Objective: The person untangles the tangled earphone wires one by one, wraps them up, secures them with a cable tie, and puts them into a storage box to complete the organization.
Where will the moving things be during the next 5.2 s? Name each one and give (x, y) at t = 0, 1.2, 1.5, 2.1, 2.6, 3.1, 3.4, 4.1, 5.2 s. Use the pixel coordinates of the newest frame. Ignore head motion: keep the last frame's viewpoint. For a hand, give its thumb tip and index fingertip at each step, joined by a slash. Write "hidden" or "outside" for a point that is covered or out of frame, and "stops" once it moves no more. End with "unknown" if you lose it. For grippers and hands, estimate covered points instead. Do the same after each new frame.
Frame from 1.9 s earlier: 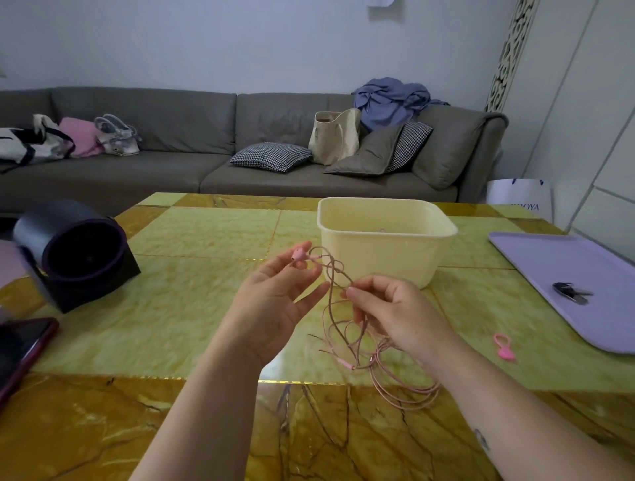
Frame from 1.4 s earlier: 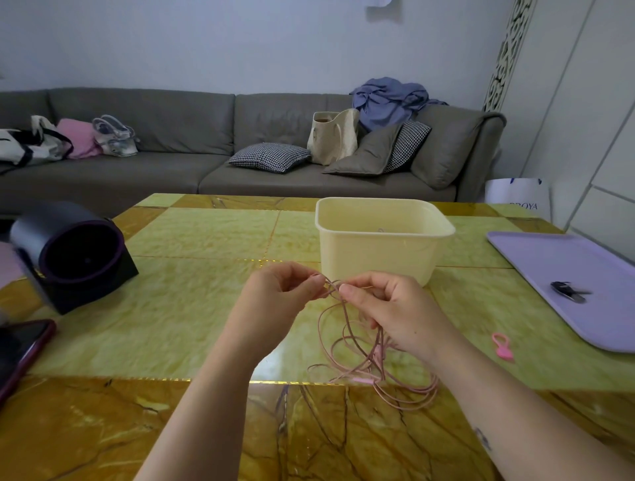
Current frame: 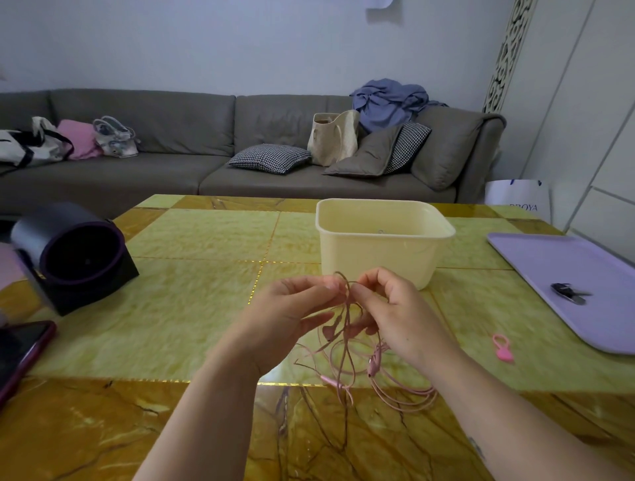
pink wired earphones: (359, 349) (333, 352) (311, 333) (352, 312) (359, 315) (362, 313) (372, 315) (357, 322) (345, 349)
left hand: (341, 288)/(347, 292) (270, 235)/(286, 235) (217, 232)/(233, 228) (195, 285)/(205, 268) (271, 253)/(281, 268) (236, 258)/(248, 263) (239, 279)/(249, 288) (172, 231)/(164, 205) (281, 263)/(318, 251)
right hand: (349, 282)/(350, 291) (327, 327)/(317, 325) (316, 361)/(318, 381) (353, 211)/(336, 201) (365, 172)/(356, 158) (444, 203)/(427, 185) (469, 214)/(455, 199) (429, 290)/(421, 298) (339, 254)/(335, 252)

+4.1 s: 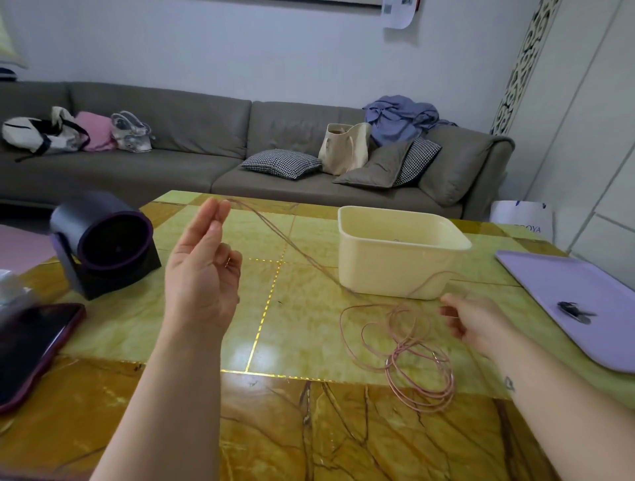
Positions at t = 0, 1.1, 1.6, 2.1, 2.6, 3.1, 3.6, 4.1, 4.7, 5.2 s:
pink wired earphones: (382, 322) (387, 342) (394, 335) (377, 339) (393, 337) (394, 332) (398, 321) (392, 326) (395, 331) (377, 324)
left hand: (221, 224)/(218, 199) (330, 259)/(363, 250) (343, 261)/(364, 254) (275, 224)/(287, 208) (308, 245)/(329, 237) (351, 253)/(380, 264) (375, 263)/(407, 269) (358, 233)/(393, 224) (343, 254)/(373, 268) (318, 233)/(344, 227)
right hand: (445, 299)/(438, 306) (386, 254)/(379, 253) (388, 236)/(385, 245) (343, 302)/(337, 319) (351, 277)/(351, 297) (345, 212)/(350, 240) (368, 172)/(368, 205) (348, 243)/(356, 268) (350, 246)/(351, 266) (329, 284)/(336, 304)

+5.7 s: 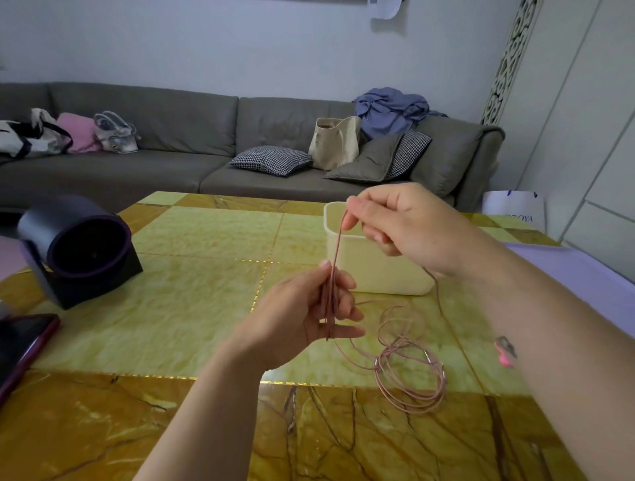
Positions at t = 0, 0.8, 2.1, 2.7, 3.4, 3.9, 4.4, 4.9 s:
pink wired earphones: (362, 322) (358, 325) (340, 320) (329, 294) (352, 297) (325, 310) (302, 303) (344, 303)
left hand: (333, 262)/(358, 288) (334, 259)/(359, 279) (282, 235)/(311, 227) (275, 227)/(300, 211) (335, 239)/(367, 263) (314, 257)/(320, 276) (244, 243)/(266, 235) (338, 254)/(356, 270)
right hand: (345, 198)/(343, 229) (321, 228)/(340, 259) (330, 305)/(332, 318) (327, 278)/(326, 303) (331, 237)/(348, 260) (342, 261)/(356, 281) (347, 325)/(345, 340) (357, 248)/(359, 263)

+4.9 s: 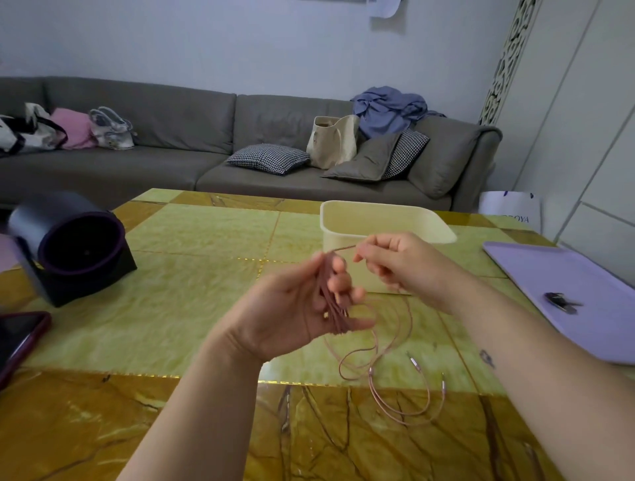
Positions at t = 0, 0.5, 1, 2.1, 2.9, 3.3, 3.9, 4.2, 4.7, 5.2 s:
pink wired earphones: (339, 303) (323, 301) (323, 271) (327, 269) (333, 266) (279, 271) (367, 298) (383, 273) (414, 340) (346, 260)
left hand: (333, 253)/(351, 269) (294, 240)/(324, 248) (298, 230)/(330, 221) (305, 232)/(326, 221) (307, 234)/(333, 225) (245, 257)/(264, 244) (366, 247)/(381, 257) (387, 245)/(404, 258) (419, 310)/(436, 339) (337, 227)/(353, 216)
right hand: (353, 247)/(354, 262) (337, 295)/(336, 309) (330, 292)/(328, 312) (352, 330)/(347, 338) (405, 298)/(386, 306) (394, 343)/(386, 367) (418, 290)/(414, 253) (367, 323)/(363, 266) (431, 255)/(423, 275) (378, 325)/(377, 341)

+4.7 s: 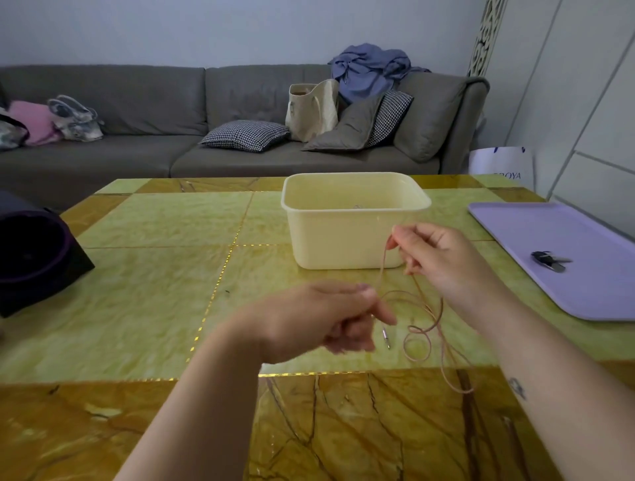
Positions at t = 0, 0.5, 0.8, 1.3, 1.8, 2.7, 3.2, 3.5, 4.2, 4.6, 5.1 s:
pink wired earphones: (372, 322) (293, 240) (345, 306) (342, 245) (332, 271) (291, 241) (318, 263) (329, 268) (336, 304) (313, 244) (347, 287)
left hand: (375, 289)/(394, 321) (279, 203)/(299, 188) (359, 264)/(379, 299) (333, 194)/(374, 191) (335, 239)/(358, 256) (268, 185)/(280, 202) (326, 206)/(337, 233) (340, 232)/(339, 269) (365, 262)/(367, 299) (281, 206)/(303, 202) (350, 248)/(378, 278)
right hand: (390, 225)/(383, 249) (333, 310)/(335, 327) (366, 252)/(362, 268) (349, 247)/(353, 281) (353, 281)/(342, 286) (395, 275)/(380, 269) (371, 227)/(342, 222) (315, 273)/(322, 231) (395, 221)/(392, 213) (331, 285)/(326, 306) (359, 241)/(366, 259)

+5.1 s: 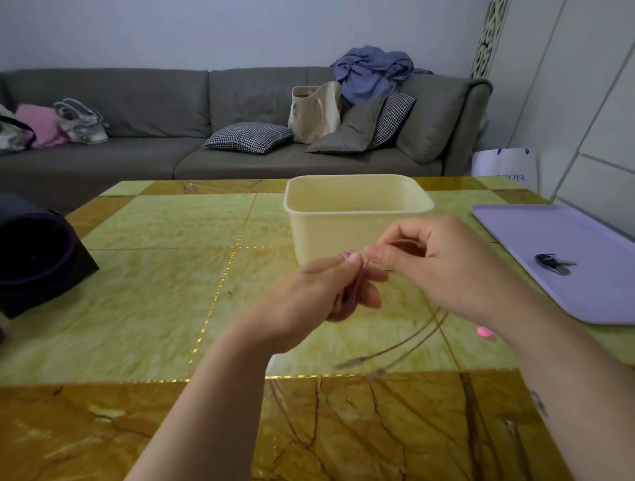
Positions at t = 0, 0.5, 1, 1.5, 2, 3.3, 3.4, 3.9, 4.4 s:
pink wired earphones: (349, 290) (363, 261) (360, 278) (355, 307) (393, 318) (436, 291) (438, 285) (434, 294) (463, 277)
left hand: (353, 250)/(381, 281) (338, 217)/(371, 223) (367, 238)/(392, 286) (376, 250)/(370, 305) (413, 269)/(396, 303) (465, 308)/(399, 211) (453, 299)/(409, 218) (426, 302)/(420, 273) (459, 282)/(443, 284)
right hand: (362, 244)/(368, 261) (353, 257)/(357, 287) (365, 270)/(380, 293) (363, 265)/(350, 266) (376, 258)/(359, 266) (416, 254)/(401, 261) (420, 250)/(408, 255) (428, 265)/(421, 275) (468, 251)/(452, 260)

